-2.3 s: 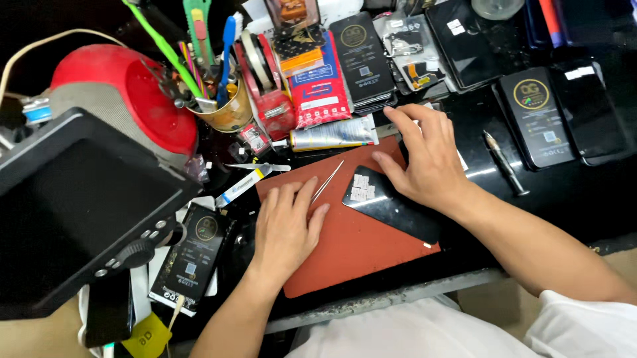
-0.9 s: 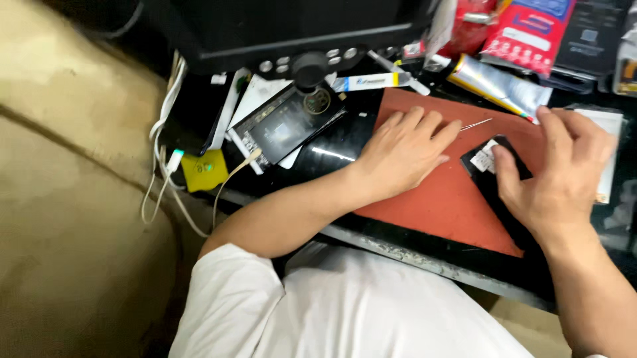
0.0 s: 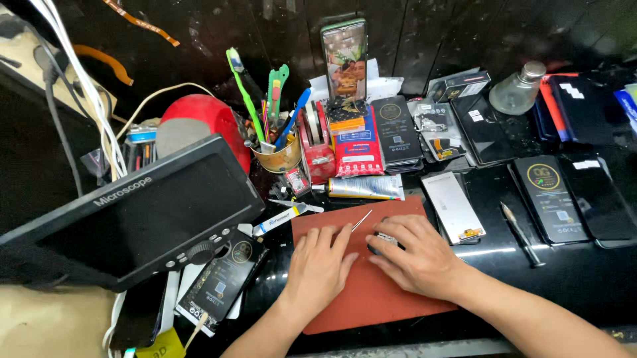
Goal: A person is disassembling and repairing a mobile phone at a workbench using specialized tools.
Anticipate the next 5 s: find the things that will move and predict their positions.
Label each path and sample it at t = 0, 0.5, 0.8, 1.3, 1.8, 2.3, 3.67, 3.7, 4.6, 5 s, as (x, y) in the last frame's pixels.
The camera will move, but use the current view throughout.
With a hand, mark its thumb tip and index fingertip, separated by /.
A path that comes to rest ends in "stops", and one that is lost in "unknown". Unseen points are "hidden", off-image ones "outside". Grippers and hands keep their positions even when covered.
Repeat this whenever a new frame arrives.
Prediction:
small black phone motherboard cover frame: (431, 120) (431, 120) (431, 120) (431, 120) (431, 120) (431, 120) (431, 120) (431, 120) (425, 121) (409, 163)
white-backed phone LCD panel: (453, 207) (453, 207) (453, 207) (453, 207) (453, 207) (453, 207) (495, 192) (495, 192) (488, 201) (488, 201)
left hand: (355, 256)/(349, 226) (356, 258)/(347, 235) (347, 258)/(343, 240) (223, 293)/(200, 298) (217, 309)/(192, 301) (324, 271)/(311, 251) (336, 261)/(325, 246) (336, 261)/(325, 246) (328, 258)/(324, 251) (326, 258)/(324, 256)
right hand: (371, 257)/(371, 239) (363, 278)/(358, 264) (358, 280)/(352, 270) (357, 277)/(350, 269) (359, 253)/(358, 246) (399, 249)/(399, 238) (482, 214)/(513, 202) (481, 211)/(513, 200) (420, 135)/(432, 115) unknown

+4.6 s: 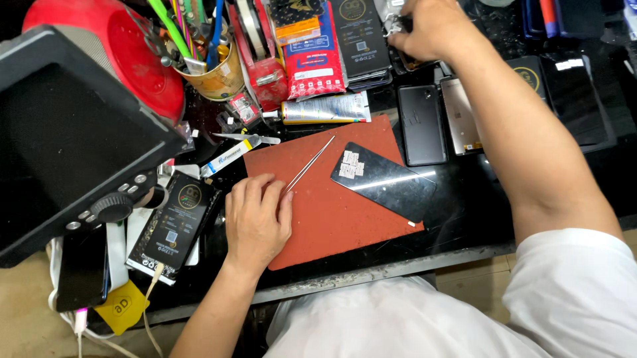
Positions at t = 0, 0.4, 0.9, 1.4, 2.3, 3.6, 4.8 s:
metal tweezers: (310, 164) (310, 164) (310, 164) (297, 178) (388, 127) (335, 177) (325, 189)
small black phone motherboard cover frame: (396, 20) (376, 75) (341, 175) (265, 190) (301, 143) (272, 160) (281, 166)
left hand: (287, 194)/(282, 187) (286, 194)/(283, 192) (322, 203)/(315, 172) (255, 196)/(262, 170) (297, 153)/(302, 131) (282, 158)/(266, 146) (289, 163)/(284, 145)

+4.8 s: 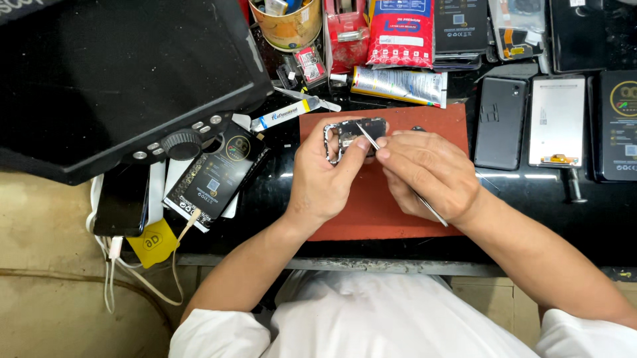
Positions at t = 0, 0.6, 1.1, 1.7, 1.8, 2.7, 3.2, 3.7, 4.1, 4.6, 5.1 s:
metal tweezers: (401, 174) (420, 129) (405, 95) (417, 156) (410, 164) (383, 152) (392, 177) (396, 174) (384, 149) (390, 120) (424, 134)
left hand: (366, 136)/(362, 116) (370, 146)/(367, 132) (368, 150)/(368, 138) (359, 144)/(356, 130) (358, 143)/(356, 129) (360, 139)/(359, 119) (356, 138)/(352, 117) (356, 139)/(353, 122) (356, 140)/(354, 121) (365, 150)/(362, 141) (353, 143)/(352, 130)
right hand: (387, 163)/(379, 155) (391, 131)/(384, 125) (386, 118)/(385, 112) (406, 175)/(400, 140) (397, 177)/(388, 142) (381, 160)/(372, 153) (379, 169)/(372, 160) (382, 167)/(373, 158) (382, 159)/(371, 153) (371, 132)/(371, 124) (416, 148)/(400, 111)

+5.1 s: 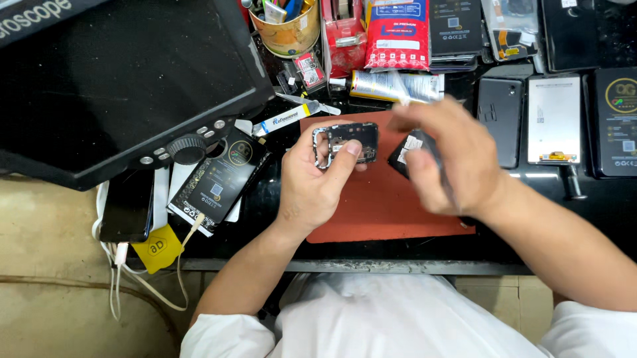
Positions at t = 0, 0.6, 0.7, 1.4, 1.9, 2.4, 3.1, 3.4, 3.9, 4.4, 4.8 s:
metal tweezers: (423, 134) (396, 181) (396, 181) (386, 169) (412, 144) (402, 111) (407, 178) (411, 177) (425, 176) (429, 182) (443, 167)
small black phone motherboard cover frame: (345, 143) (341, 142) (341, 142) (341, 143) (348, 145) (355, 145) (352, 143) (353, 143) (364, 152) (364, 152) (352, 134)
left hand: (354, 145)/(353, 132) (351, 143)/(349, 126) (351, 142)/(348, 125) (350, 142)/(346, 122) (356, 146)/(355, 127) (362, 146)/(361, 136) (360, 143)/(359, 126) (364, 144)/(362, 125) (362, 141)/(368, 126) (358, 131)/(366, 134) (356, 136)/(327, 101)
right hand: (415, 148)/(398, 113) (383, 176)/(374, 155) (382, 175)/(372, 156) (379, 167)/(367, 158) (391, 133)/(381, 130) (387, 113)/(381, 107) (381, 163)/(375, 157) (387, 164)/(379, 154) (399, 163)/(391, 150) (403, 172)/(391, 161) (415, 151)/(413, 143)

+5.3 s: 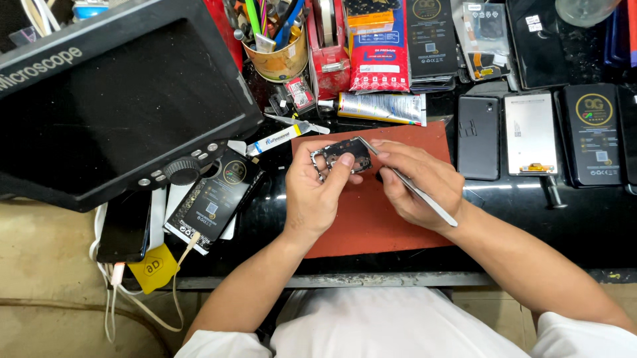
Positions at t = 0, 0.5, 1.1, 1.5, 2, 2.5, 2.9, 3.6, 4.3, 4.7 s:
metal tweezers: (408, 182) (406, 187) (416, 172) (355, 186) (421, 165) (392, 192) (391, 193) (371, 195) (395, 202) (391, 200)
left hand: (348, 160)/(339, 146) (344, 162)/(335, 151) (344, 154)/(324, 124) (292, 144)/(332, 106) (282, 122)/(351, 106) (269, 132)/(359, 125) (267, 134)/(360, 125) (274, 133)/(360, 127) (266, 132)/(355, 125) (267, 135)/(360, 131)
right hand: (384, 167)/(378, 159) (383, 162)/(377, 155) (392, 155)/(379, 143) (349, 189)/(337, 168) (401, 158)/(399, 141) (377, 182)/(371, 173) (374, 184)/(371, 176) (352, 182)/(346, 175) (378, 187)/(375, 179) (373, 188)/(370, 180)

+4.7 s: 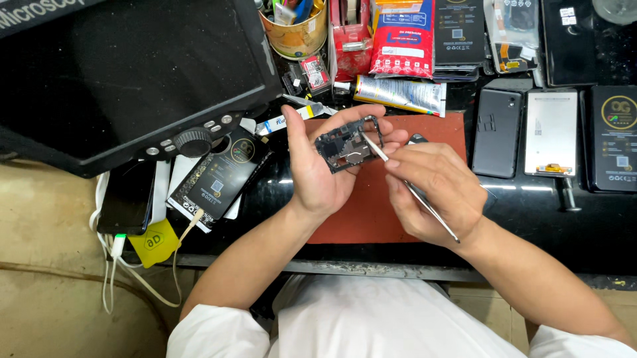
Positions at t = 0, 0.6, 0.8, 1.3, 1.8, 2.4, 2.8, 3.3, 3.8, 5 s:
metal tweezers: (411, 188) (413, 179) (411, 181) (420, 177) (424, 175) (422, 179) (436, 155) (435, 146) (448, 148) (400, 212)
small black phone motherboard cover frame: (348, 144) (349, 145) (350, 148) (349, 150) (352, 152) (351, 153) (354, 160) (354, 158) (353, 158) (337, 143)
left hand: (283, 110)/(382, 113) (281, 112)/(382, 114) (286, 113)/(383, 117) (291, 118)/(384, 120) (300, 121)/(387, 128) (296, 118)/(387, 128) (297, 112)/(394, 134) (301, 106)/(394, 136) (300, 104)/(392, 135) (284, 108)/(364, 103)
right hand: (393, 173)/(390, 165) (396, 166)/(398, 157) (394, 169)/(393, 157) (397, 169)/(396, 154) (400, 163)/(394, 159) (397, 171)/(396, 158) (408, 149)/(405, 145) (410, 146)/(410, 139) (427, 148)/(424, 139) (374, 202)/(372, 192)

